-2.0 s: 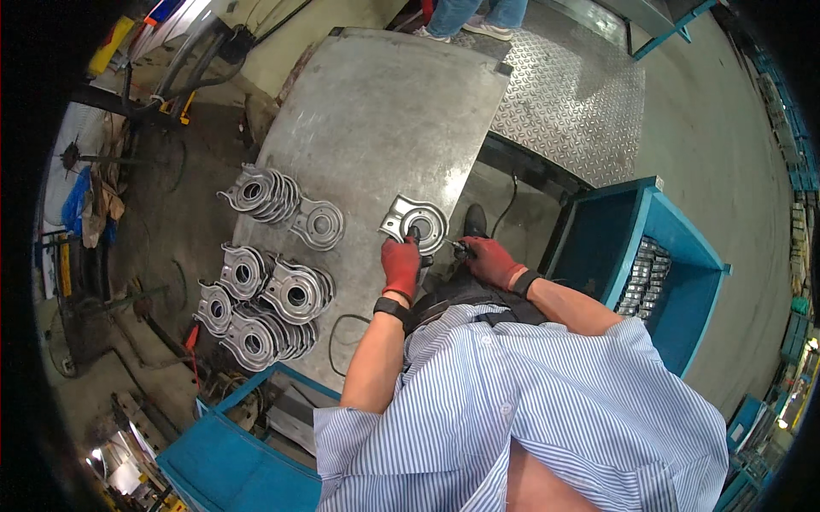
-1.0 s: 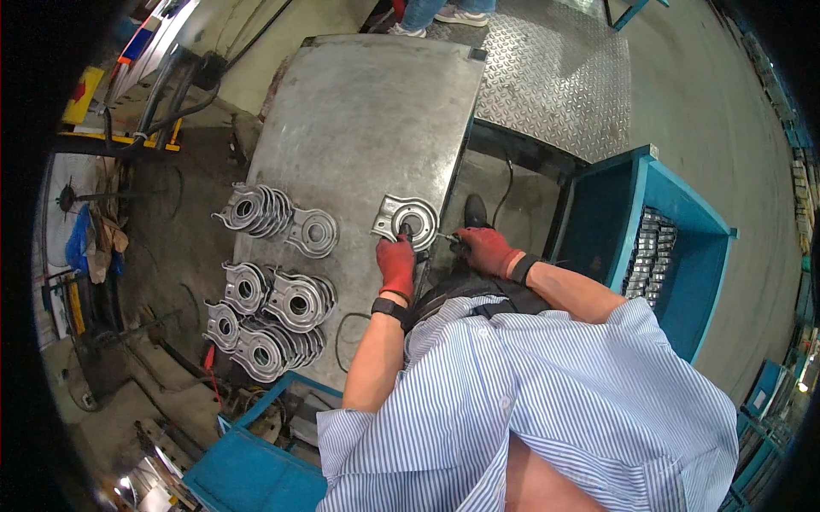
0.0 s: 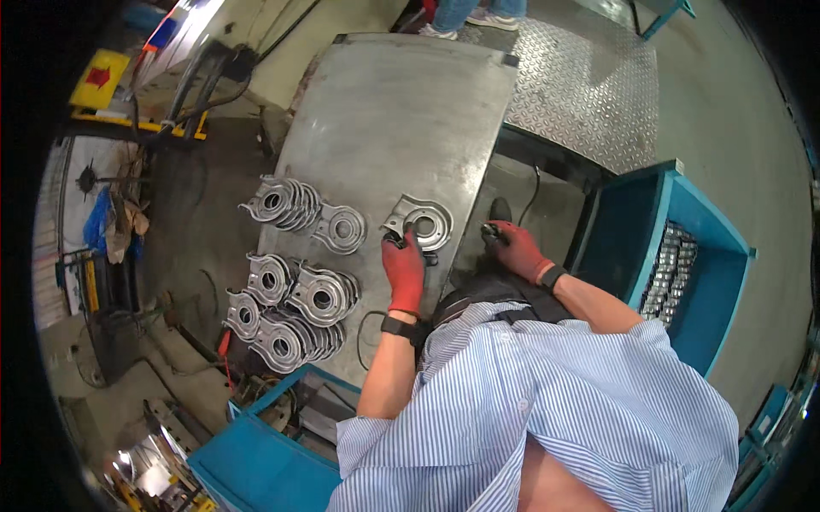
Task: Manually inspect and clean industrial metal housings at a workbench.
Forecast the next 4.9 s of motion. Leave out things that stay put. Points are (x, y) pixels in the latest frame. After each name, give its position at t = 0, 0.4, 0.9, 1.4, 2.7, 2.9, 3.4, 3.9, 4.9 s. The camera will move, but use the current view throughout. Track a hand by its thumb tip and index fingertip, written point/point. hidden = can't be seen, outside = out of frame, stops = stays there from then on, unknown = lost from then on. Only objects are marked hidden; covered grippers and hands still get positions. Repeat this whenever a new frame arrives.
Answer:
small handheld deburring tool: (492, 233) (493, 228) (498, 228) (497, 226) (577, 174) (584, 163) (589, 194) (582, 190) (543, 171)
stamped steel ring housing: (422, 224) (346, 224) (337, 229) (347, 241) stops
stamped steel ring housing: hidden hidden hidden outside outside outside outside (290, 26) (442, 168)
stamped steel ring housing: hidden hidden hidden hidden hidden hidden hidden (303, 14) (450, 167)
left hand: (414, 231)/(406, 235) (336, 233)/(330, 238) (381, 235)/(358, 228) (383, 235)/(379, 230) outside outside outside (254, 24)/(268, 24) (436, 168)/(424, 174)
right hand: (496, 242)/(491, 226) (499, 239)/(496, 221) (501, 238)/(498, 223) (501, 239)/(499, 221) (582, 176)/(581, 176) (582, 166)/(581, 170) (585, 195)/(584, 206) (581, 191)/(580, 193) (552, 177)/(545, 172)

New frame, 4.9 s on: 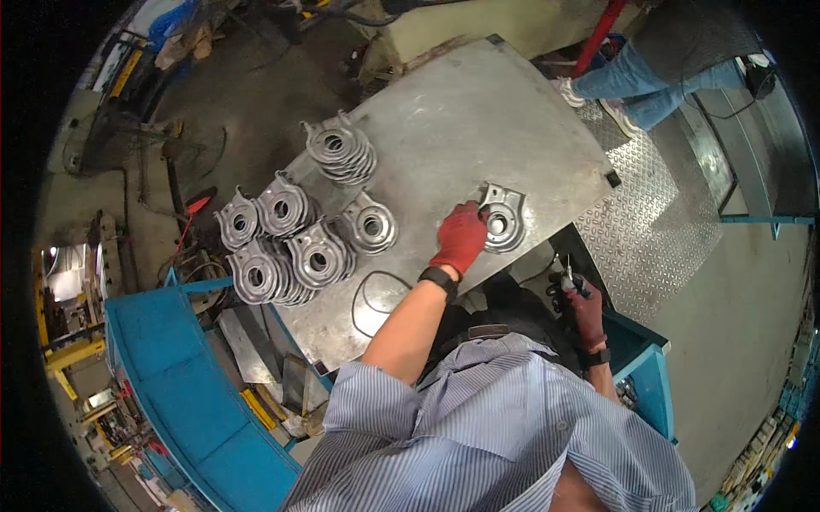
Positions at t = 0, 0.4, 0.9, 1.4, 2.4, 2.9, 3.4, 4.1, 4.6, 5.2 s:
small handheld deburring tool: (570, 280) (534, 315) (487, 307) (480, 301) (476, 299) (478, 299) (494, 299) (504, 292) (541, 305) (496, 298)
stamped steel ring housing: (498, 220) (454, 249) (452, 261) (452, 261) (448, 258) (450, 257) (414, 242) (370, 221) stops
stamped steel ring housing: (506, 227) (505, 223) (505, 223) (505, 223) (505, 223) (505, 223) (505, 223) (505, 223) (508, 217) (472, 246)
left hand: (492, 215)/(478, 210) (444, 248)/(439, 256) (449, 269)/(436, 269) (451, 268)/(435, 272) (446, 265)/(431, 272) (450, 265)/(436, 274) (400, 244)/(396, 247) (428, 257)/(410, 229) (512, 224)/(485, 201) (470, 255)/(453, 249)
right hand: (573, 290)/(570, 281) (532, 327)/(532, 313) (490, 321)/(492, 303) (483, 319)/(486, 301) (480, 317)/(484, 297) (479, 313)/(484, 295) (491, 309)/(497, 294) (502, 307)/(509, 290) (538, 317)/(548, 302) (498, 311)/(501, 293)

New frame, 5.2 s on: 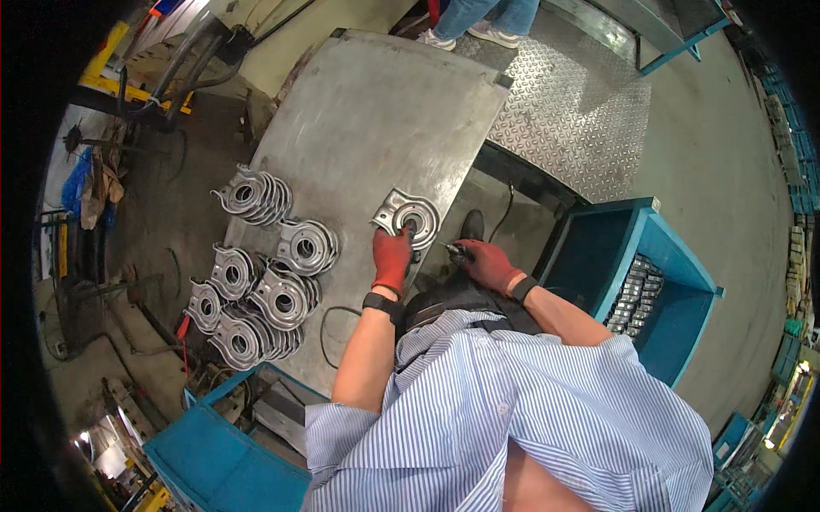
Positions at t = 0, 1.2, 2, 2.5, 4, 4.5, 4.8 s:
small handheld deburring tool: (459, 251) (454, 248) (473, 231) (465, 236) (534, 215) (574, 212) (580, 209)
stamped steel ring housing: (410, 219) (410, 219) (381, 234) (302, 254) stops
left hand: (414, 228)/(398, 232) (413, 228)/(395, 229) (369, 238)/(362, 246) (298, 266)/(275, 269) (318, 69)/(278, 48) outside outside
right hand: (468, 262)/(461, 244) (464, 260)/(458, 242) (476, 245)/(475, 226) (465, 246)/(464, 229) (533, 221)/(532, 218) (572, 216)/(573, 217) (576, 211)/(577, 212)

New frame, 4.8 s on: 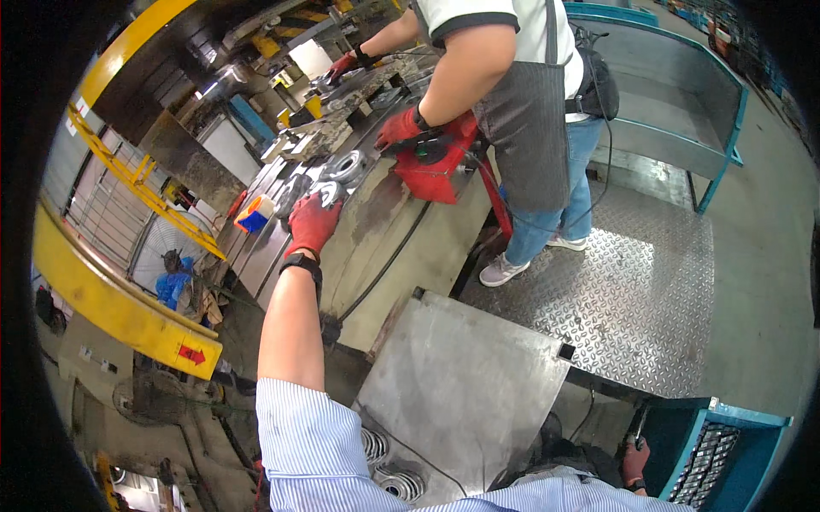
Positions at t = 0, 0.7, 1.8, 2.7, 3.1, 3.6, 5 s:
small handheld deburring tool: (638, 435) (632, 432) (632, 432) (609, 451) (572, 497) (516, 502) (512, 496)
stamped steel ring housing: (325, 195) (329, 172) (359, 326) (489, 436) (474, 462) (476, 485) (475, 480)
stamped steel ring housing: (345, 166) (353, 164) (365, 337) (495, 438) stops
left hand: (344, 205)/(324, 197) (348, 185)/(313, 164) (338, 327)/(344, 313) (488, 439)/(479, 439) (465, 464)/(465, 464) (478, 488)/(472, 490) (475, 486)/(466, 490)
right hand: (634, 439)/(636, 438) (630, 436)/(630, 437) (631, 434)/(631, 432) (608, 455)/(605, 453) (570, 506)/(568, 497) (519, 511)/(520, 497) (521, 507)/(519, 491)

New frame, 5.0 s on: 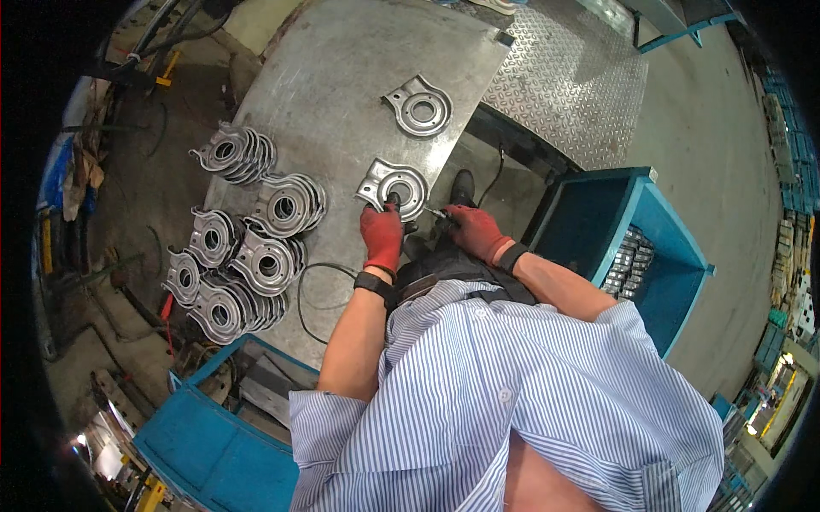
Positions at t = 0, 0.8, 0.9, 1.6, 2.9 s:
small handheld deburring tool: (445, 216) (444, 215) (443, 216) (462, 199) (482, 191)
stamped steel ring housing: (396, 191) (395, 191) (394, 191) (380, 205) (283, 206)
left hand: (395, 202)/(384, 214) (396, 201)/(385, 213) (397, 201)/(385, 212) (373, 212)/(371, 223) (281, 225)/(264, 232)
right hand: (459, 232)/(453, 210) (458, 231)/(452, 210) (458, 231)/(452, 209) (465, 211)/(466, 191) (483, 205)/(482, 185)

